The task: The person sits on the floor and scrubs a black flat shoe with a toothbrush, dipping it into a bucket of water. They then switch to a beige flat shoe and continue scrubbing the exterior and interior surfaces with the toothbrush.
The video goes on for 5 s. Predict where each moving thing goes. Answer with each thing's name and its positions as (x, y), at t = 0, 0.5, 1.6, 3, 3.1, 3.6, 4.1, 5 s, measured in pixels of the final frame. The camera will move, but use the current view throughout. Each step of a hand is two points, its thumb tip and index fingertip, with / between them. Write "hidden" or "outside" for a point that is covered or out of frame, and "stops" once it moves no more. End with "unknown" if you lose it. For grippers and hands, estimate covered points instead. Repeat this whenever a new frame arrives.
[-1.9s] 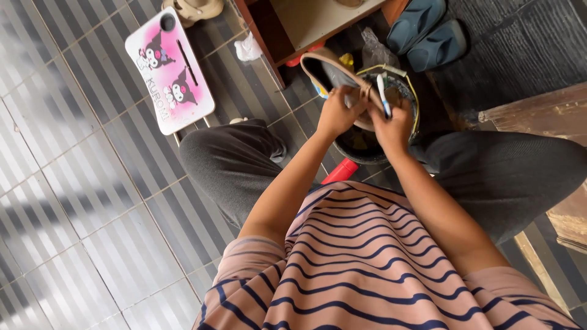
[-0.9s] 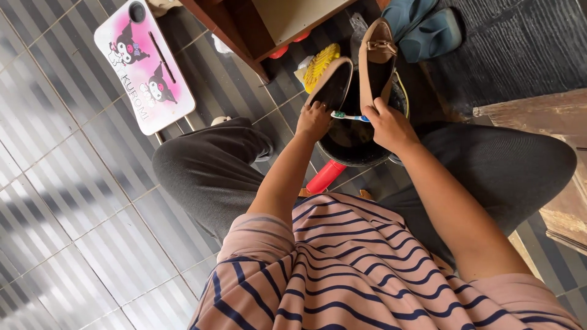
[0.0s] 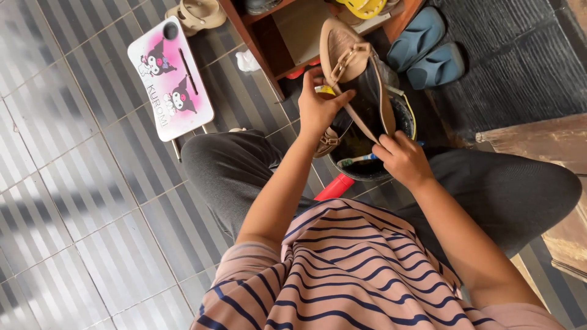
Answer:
beige flat shoe: (359, 81) (368, 97) (371, 97) (354, 105) (363, 102) (377, 93) (359, 95) (340, 97)
blue and white toothbrush: (365, 158) (410, 107) (397, 118) (398, 103) (396, 103) (400, 112) (406, 120) (407, 123)
left hand: (352, 95)/(322, 70) (353, 115)/(340, 89) (353, 74)/(363, 83) (364, 92)/(370, 94) (365, 90)/(373, 85) (361, 75)/(385, 75) (349, 79)/(369, 76) (340, 88)/(338, 81)
right hand: (388, 143)/(378, 147) (385, 113)/(383, 99) (369, 113)/(379, 120) (396, 118)/(413, 86) (412, 119)/(416, 82) (408, 125)/(404, 112) (418, 136)/(412, 124) (424, 141)/(416, 127)

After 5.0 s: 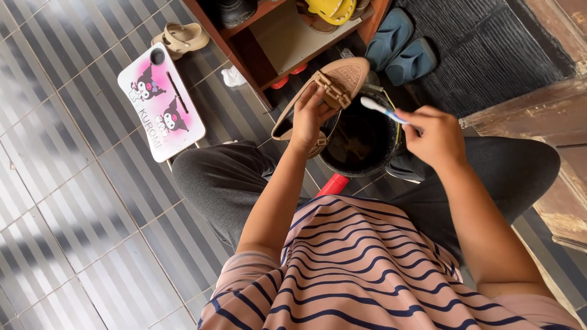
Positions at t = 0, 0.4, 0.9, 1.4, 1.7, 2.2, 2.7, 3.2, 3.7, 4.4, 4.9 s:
beige flat shoe: (323, 96) (336, 96) (335, 89) (338, 93) (336, 84) (343, 89) (332, 90) (330, 100) (342, 113) (314, 95) (316, 89)
blue and white toothbrush: (388, 112) (391, 78) (367, 90) (381, 88) (383, 88) (412, 83) (378, 106) (392, 90) (410, 75) (369, 128) (364, 115)
left hand: (321, 86)/(320, 81) (349, 96)/(334, 79) (351, 101)/(343, 82) (350, 100)/(332, 83) (344, 85)/(331, 69) (343, 91)/(334, 75) (351, 82)/(344, 82) (349, 88)/(338, 100) (354, 99)/(346, 108) (316, 102)/(312, 90) (316, 83)/(319, 89)
right hand: (406, 126)/(396, 114) (407, 99)/(399, 81) (387, 113)/(377, 95) (397, 106)/(389, 88) (401, 107)/(390, 90) (429, 100)/(421, 83) (406, 123)/(382, 110) (415, 113)/(396, 91) (429, 105)/(417, 79) (373, 140)/(378, 136) (371, 125)/(375, 125)

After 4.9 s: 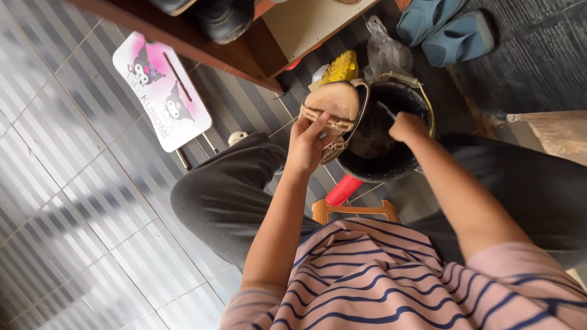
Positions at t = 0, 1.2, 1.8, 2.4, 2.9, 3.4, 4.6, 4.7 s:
beige flat shoe: (329, 112) (324, 118) (338, 122) (336, 129) (339, 127) (353, 138) (375, 139) (375, 138)
blue and white toothbrush: (388, 112) (401, 136) (388, 155) (411, 137) (418, 135) (407, 133) (399, 136) (395, 134)
left hand: (329, 109)/(333, 108) (360, 102)/(348, 103) (364, 110)/(356, 116) (371, 112)/(359, 119) (372, 112)/(360, 114) (399, 154)/(374, 152) (319, 127)/(396, 118) (300, 126)/(386, 114)
right hand: (396, 125)/(399, 123) (412, 158)/(417, 156) (398, 173)/(404, 166) (414, 158)/(423, 160) (424, 155)/(425, 159) (411, 154)/(408, 156) (404, 154)/(409, 149) (402, 152)/(407, 147)

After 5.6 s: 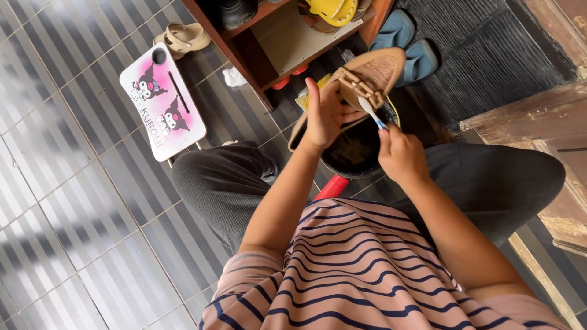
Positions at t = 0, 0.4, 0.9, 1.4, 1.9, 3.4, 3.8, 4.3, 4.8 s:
beige flat shoe: (350, 93) (345, 95) (321, 96) (367, 102) (373, 110) (348, 124) (362, 94) (340, 99) (309, 101)
blue and white toothbrush: (375, 118) (380, 124) (395, 130) (389, 106) (382, 127) (396, 110) (403, 108) (384, 122) (374, 129)
left hand: (304, 79)/(357, 75) (292, 81)/(348, 77) (365, 119)/(347, 118) (353, 170)/(347, 153) (351, 177)/(345, 161) (350, 130)/(351, 133) (356, 150)/(348, 134) (359, 120)/(333, 116) (315, 127)/(305, 113)
right hand: (382, 132)/(385, 133) (386, 137)/(392, 138) (401, 142)/(402, 151) (393, 112)/(411, 121) (385, 134)/(408, 137) (394, 120)/(401, 121) (400, 129)/(397, 137) (378, 127)/(385, 140) (380, 141)/(381, 141)

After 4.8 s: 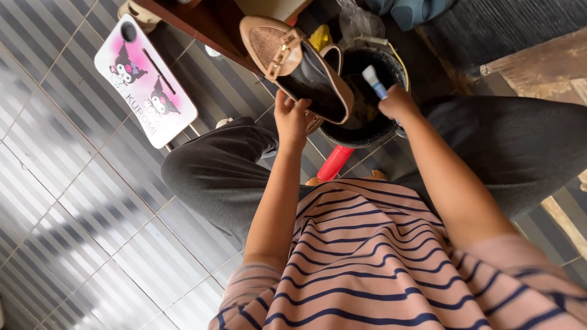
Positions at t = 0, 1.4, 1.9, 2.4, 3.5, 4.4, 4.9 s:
beige flat shoe: (298, 71) (308, 65) (325, 70) (332, 83) (300, 75) (304, 68) (318, 70)
blue and white toothbrush: (378, 87) (408, 55) (418, 53) (408, 54) (345, 74) (385, 65) (350, 87)
left hand: (308, 100)/(295, 86) (318, 93)/(313, 80) (341, 87)/(324, 75) (346, 72)/(350, 65) (343, 81)/(334, 73) (311, 65)/(322, 55) (328, 68)/(345, 61)
right hand: (386, 101)/(387, 100) (404, 79)/(412, 72) (391, 83)/(412, 62) (395, 77)/(414, 47) (376, 97)/(353, 77) (396, 89)/(389, 66) (375, 110)/(356, 91)

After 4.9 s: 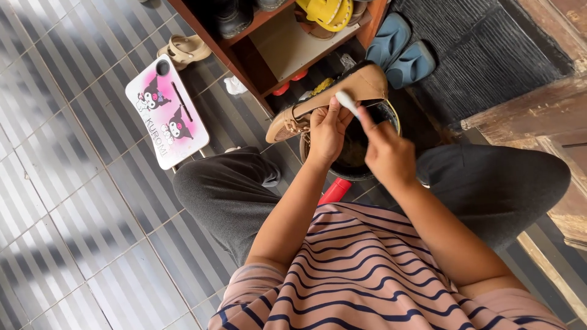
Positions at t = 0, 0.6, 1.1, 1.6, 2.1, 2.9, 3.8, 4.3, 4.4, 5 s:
beige flat shoe: (328, 101) (320, 103) (322, 99) (351, 101) (348, 122) (344, 131) (332, 115) (332, 115) (329, 116) (332, 123)
blue and white toothbrush: (355, 110) (377, 104) (379, 115) (400, 112) (386, 128) (387, 121) (356, 129) (368, 130) (377, 134) (351, 122)
left hand: (337, 100)/(351, 96) (315, 97)/(327, 108) (361, 124)/(350, 120) (363, 120)/(358, 104) (344, 121)/(339, 102) (325, 114)/(298, 101) (310, 116)/(325, 90) (297, 102)/(327, 94) (290, 101)/(327, 93) (305, 90)/(344, 88)
right hand: (375, 132)/(360, 112) (385, 124)/(377, 125) (362, 143)/(382, 108) (387, 140)/(399, 123) (379, 154)/(389, 135) (383, 149)/(390, 129) (363, 141)/(364, 131) (376, 139)/(378, 134) (389, 142)/(390, 136) (364, 129)/(367, 125)

